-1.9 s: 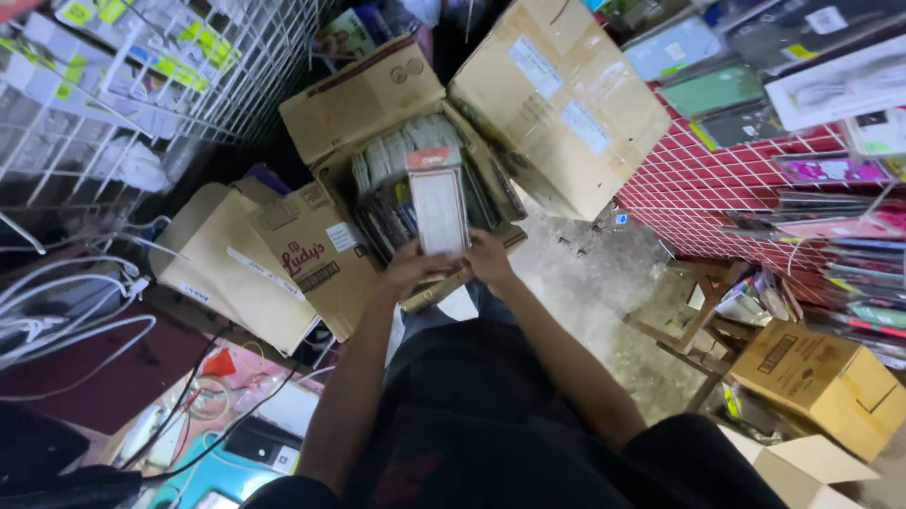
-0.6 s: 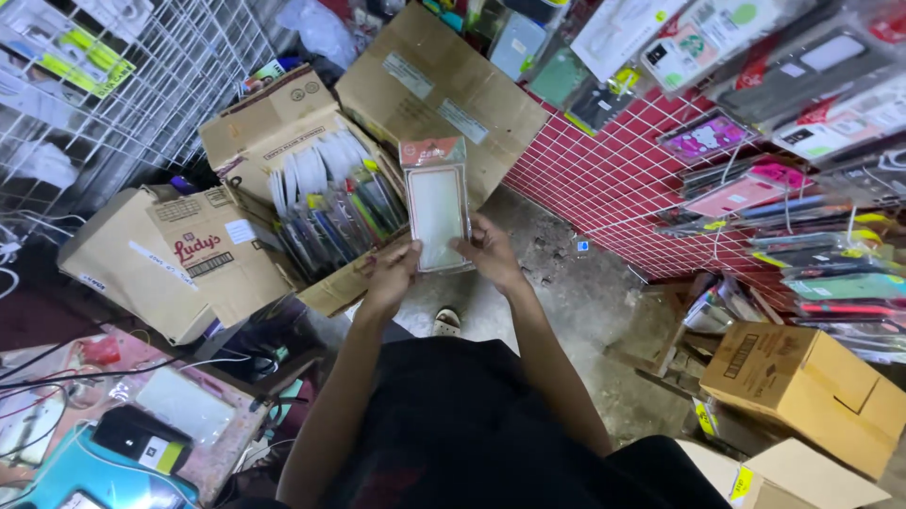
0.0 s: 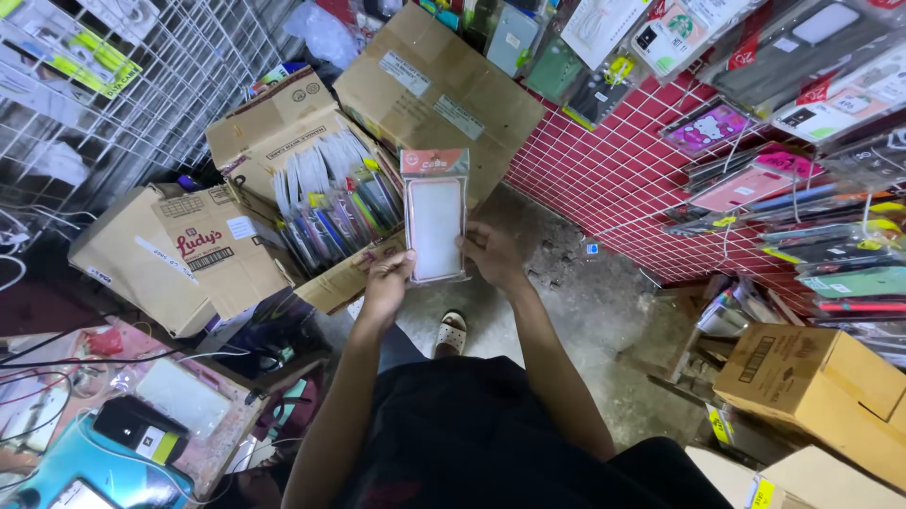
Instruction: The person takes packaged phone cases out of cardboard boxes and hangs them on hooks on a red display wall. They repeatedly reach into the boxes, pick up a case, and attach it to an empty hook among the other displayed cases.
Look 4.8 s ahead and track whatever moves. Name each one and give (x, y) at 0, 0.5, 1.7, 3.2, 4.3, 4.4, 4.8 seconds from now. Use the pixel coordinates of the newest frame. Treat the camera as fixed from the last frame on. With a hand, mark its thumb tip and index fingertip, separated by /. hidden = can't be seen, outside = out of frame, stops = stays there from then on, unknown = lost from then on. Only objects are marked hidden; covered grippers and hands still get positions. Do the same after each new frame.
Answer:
clear phone case pack with pink header: (435, 216) (465, 239) (494, 265) (384, 172) outside outside outside
left hand: (412, 254)/(424, 255) (432, 273)/(446, 276) (463, 298)/(469, 294) (394, 241)/(393, 217) outside outside outside
right hand: (459, 240)/(456, 228) (484, 266)/(481, 245) (500, 338)/(510, 265) (415, 234)/(417, 200) outside outside outside

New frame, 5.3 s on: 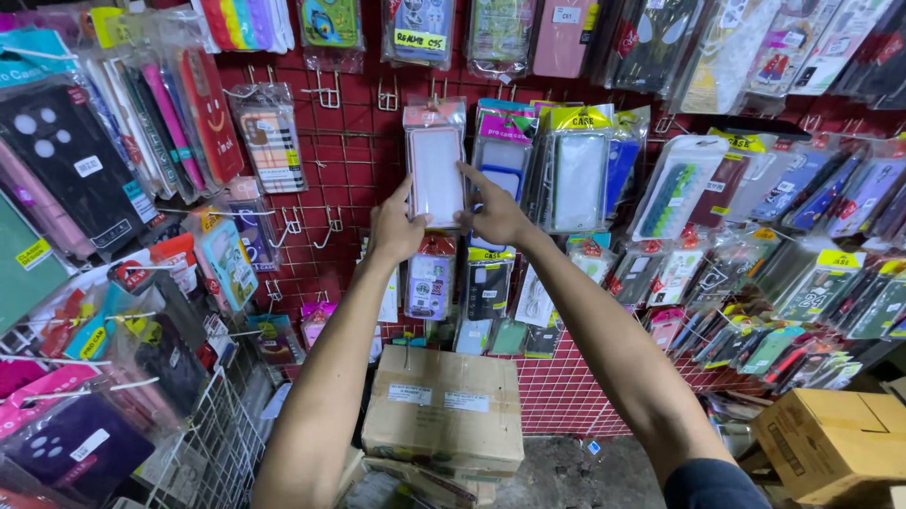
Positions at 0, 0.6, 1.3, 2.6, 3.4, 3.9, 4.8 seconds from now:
left hand: (427, 218)/(407, 169) (425, 208)/(413, 169) (414, 291)/(401, 263) outside outside outside outside
right hand: (459, 216)/(459, 161) (456, 208)/(457, 166) (460, 291)/(462, 257) outside outside outside outside

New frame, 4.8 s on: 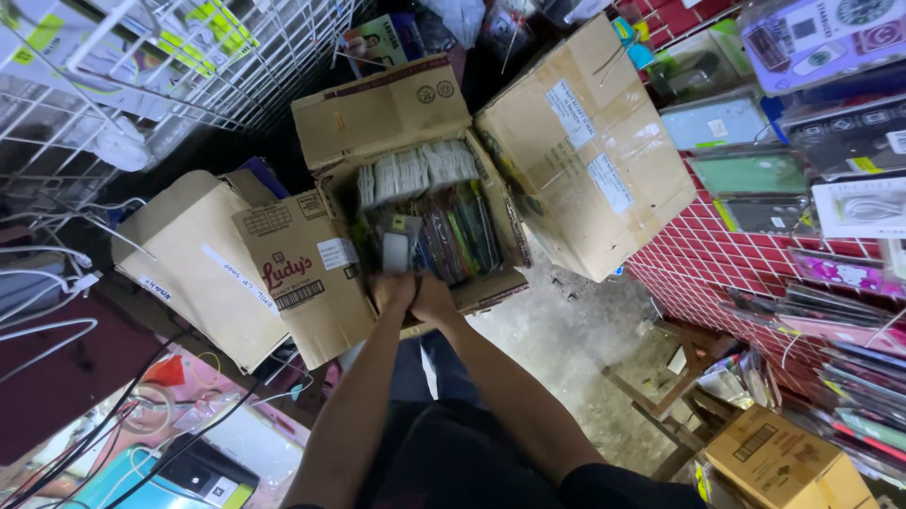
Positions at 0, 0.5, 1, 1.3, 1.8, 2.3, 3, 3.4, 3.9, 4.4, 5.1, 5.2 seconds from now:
black-rimmed and teal phone case pack: (398, 246) (441, 253) (458, 260) (480, 268) (528, 285) (574, 321) (650, 463) (669, 482) (757, 432) outside hidden hidden
left hand: (410, 273)/(402, 280) (430, 274)/(417, 267) (439, 305)/(439, 284) (450, 310)/(449, 291) (493, 331)/(494, 313) (560, 386)/(548, 377) outside outside (707, 494)/(712, 469) outside unknown
right hand: (411, 300)/(418, 278) (441, 292)/(446, 279) (473, 306)/(472, 294) (480, 322)/(489, 299) (518, 333)/(521, 321) (554, 357)/(557, 342) (669, 458)/(640, 440) (677, 479)/(646, 466) (707, 485)/(749, 438) unknown

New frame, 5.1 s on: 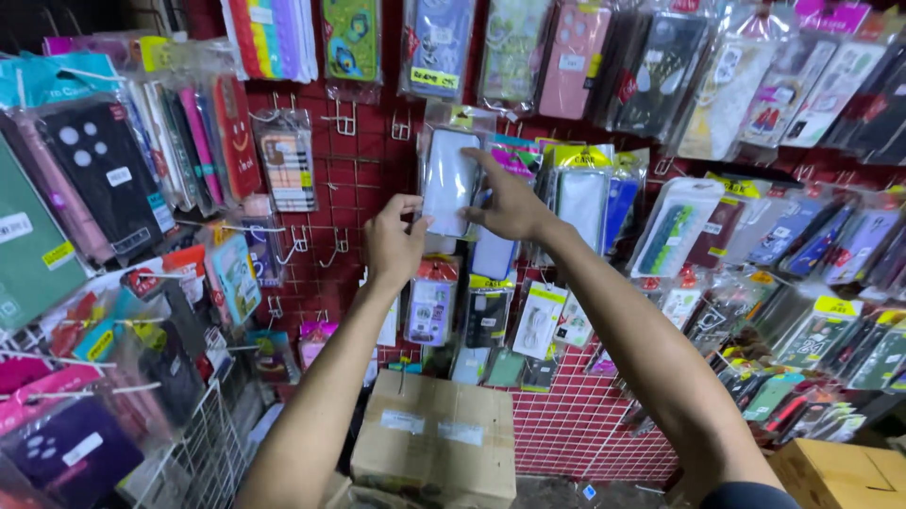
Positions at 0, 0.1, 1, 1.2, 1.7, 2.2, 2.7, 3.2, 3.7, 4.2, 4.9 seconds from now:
black-rimmed and teal phone case pack: (453, 173) (452, 172) (445, 191) (445, 188) (448, 192) (448, 192) hidden hidden hidden hidden hidden
left hand: (431, 215)/(418, 199) (430, 214)/(416, 196) (426, 230)/(421, 201) (428, 233)/(419, 200) (427, 276)/(399, 236) (380, 462)/(382, 449) outside outside outside outside outside
right hand: (464, 217)/(466, 149) (460, 218)/(461, 152) (450, 231)/(452, 186) (446, 244)/(455, 200) (459, 278)/(465, 238) (422, 494)/(405, 470) outside outside outside outside outside

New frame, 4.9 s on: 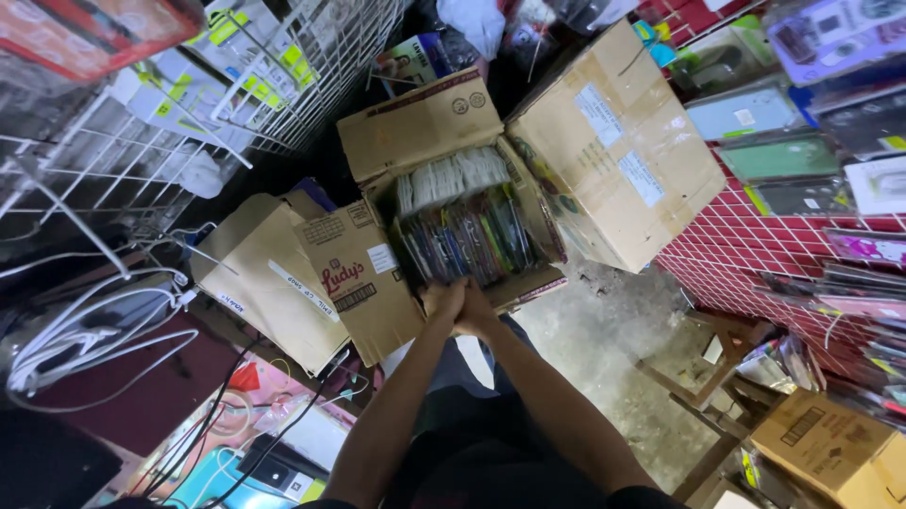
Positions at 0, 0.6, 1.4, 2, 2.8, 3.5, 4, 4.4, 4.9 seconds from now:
phone case pack with yellow CASE header: hidden (452, 256) (575, 321) (669, 421) (714, 447) outside outside outside outside
left hand: (465, 279)/(436, 283) (462, 297)/(454, 282) (545, 355)/(536, 332) (620, 427)/(603, 416) (647, 442)/(643, 431) outside outside outside outside
right hand: (445, 321)/(443, 302) (476, 291)/(479, 273) (570, 347)/(574, 327) (640, 428)/(657, 415) (688, 448)/(688, 434) (760, 455)/(773, 424) (837, 440)/(794, 424) (855, 423)/(806, 420) (855, 388)/(800, 371)

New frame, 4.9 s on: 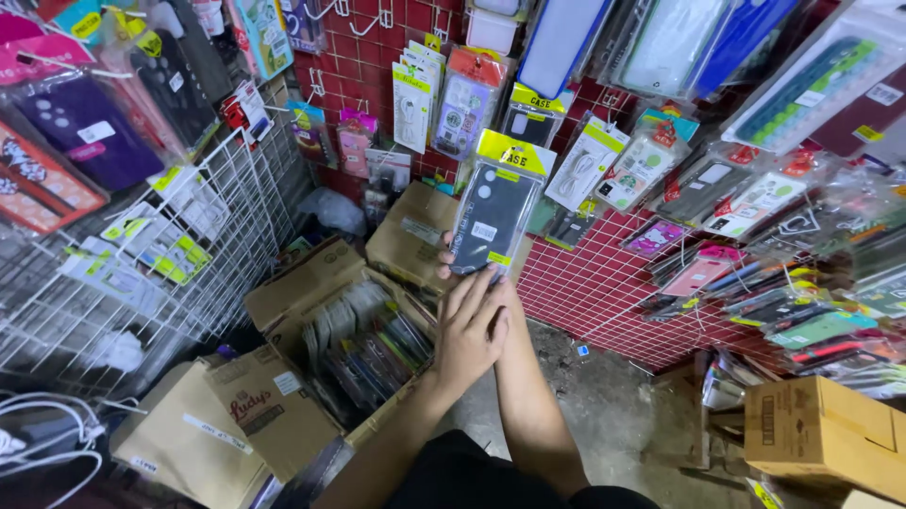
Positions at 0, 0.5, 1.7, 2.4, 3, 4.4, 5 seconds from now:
phone case pack with yellow CASE header: (497, 208) (481, 132) outside outside outside hidden hidden
left hand: (506, 311)/(504, 279) (481, 228)/(482, 186) outside (482, 34)/outside (422, 161)/(414, 122) (362, 392)/(351, 399) (361, 395)/(363, 406)
right hand: (489, 234)/(453, 237) (493, 181)/(495, 160) outside (509, 36)/outside (480, 128)/(498, 73) (367, 393)/(362, 393) (373, 424)/(359, 412)

